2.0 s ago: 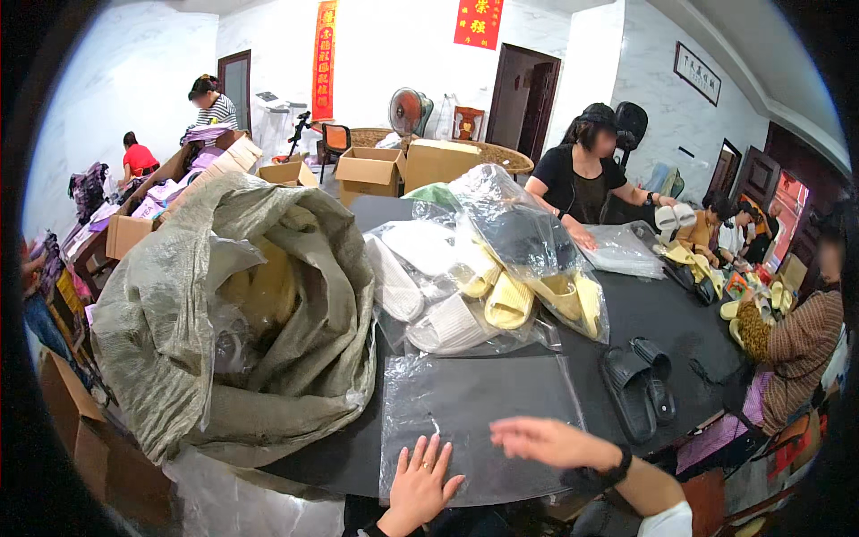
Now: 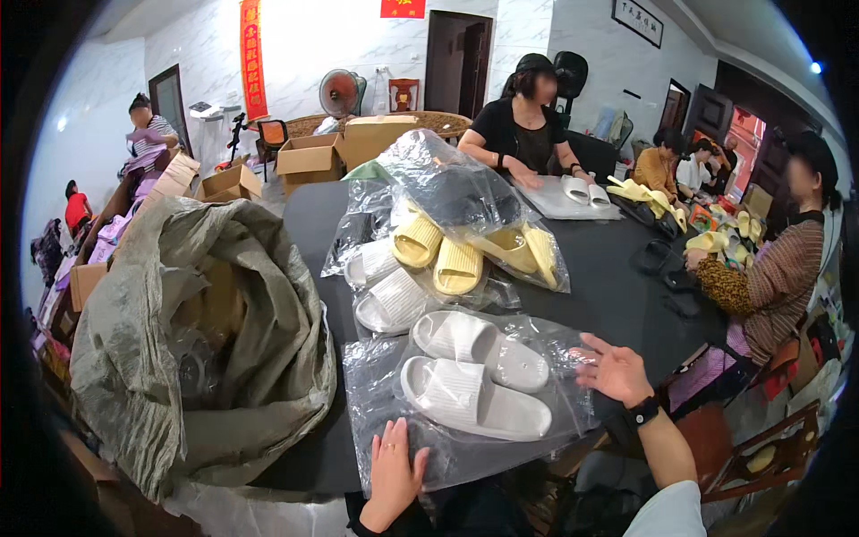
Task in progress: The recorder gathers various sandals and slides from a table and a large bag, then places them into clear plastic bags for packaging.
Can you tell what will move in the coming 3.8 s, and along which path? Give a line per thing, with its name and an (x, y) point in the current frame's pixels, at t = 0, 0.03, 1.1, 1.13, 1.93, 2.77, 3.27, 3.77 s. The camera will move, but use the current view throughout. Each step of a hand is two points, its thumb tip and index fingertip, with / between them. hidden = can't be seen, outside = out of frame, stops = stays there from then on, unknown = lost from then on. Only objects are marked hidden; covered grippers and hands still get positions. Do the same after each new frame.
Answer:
pair of white ribbed slides: (476, 376) (476, 376) (480, 365) (482, 367) (563, 361) (415, 448) (600, 366) (422, 419)
clear plastic bag: (472, 400) (474, 401) (473, 402) (473, 402) (445, 400) (451, 387) stops
left hand: (426, 451)/(406, 424) (420, 448)/(403, 421) (383, 407)/(375, 414) (379, 414)/(372, 421) (424, 472)/(397, 441) (425, 475)/(406, 445) (425, 469)/(398, 438) (412, 469)/(399, 443)
right hand: (610, 348)/(578, 347) (616, 353)/(586, 346) (480, 369)/(465, 356) (481, 369)/(467, 355) (569, 365)/(565, 356) (429, 426)/(408, 423) (609, 356)/(593, 352) (423, 419)/(419, 410)

